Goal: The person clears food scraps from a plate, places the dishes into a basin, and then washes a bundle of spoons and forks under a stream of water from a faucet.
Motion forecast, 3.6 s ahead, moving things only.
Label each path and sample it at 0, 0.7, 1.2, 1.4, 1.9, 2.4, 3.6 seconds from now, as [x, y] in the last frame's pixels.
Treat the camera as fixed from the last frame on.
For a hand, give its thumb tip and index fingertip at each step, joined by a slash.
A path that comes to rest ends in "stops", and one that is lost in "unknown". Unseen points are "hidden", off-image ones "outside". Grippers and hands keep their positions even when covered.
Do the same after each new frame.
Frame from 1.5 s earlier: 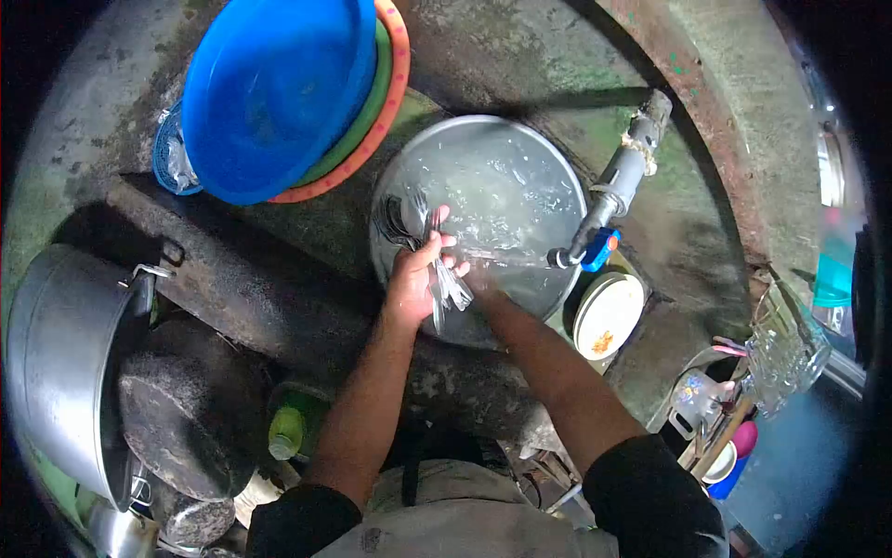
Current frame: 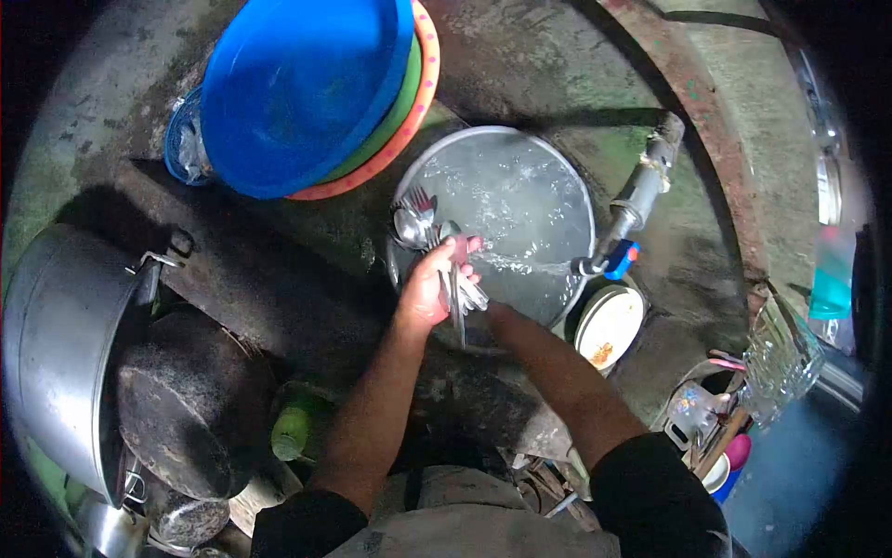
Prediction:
bundle of metal spoons and forks: [439, 255] [491, 256] [512, 266] [515, 232] [486, 245] [404, 305] hidden
left hand: [444, 239]/[461, 237] [514, 246]/[515, 253] [549, 289]/[544, 262] [533, 263]/[525, 247] [514, 240]/[514, 251] [425, 284]/[425, 292] [525, 250]/[518, 229]
right hand: [451, 313]/[450, 299] [549, 275]/[532, 273] [487, 287]/[516, 228] [531, 239]/[555, 208] [543, 240]/[550, 218] [415, 291]/[421, 282] [502, 231]/[524, 214]

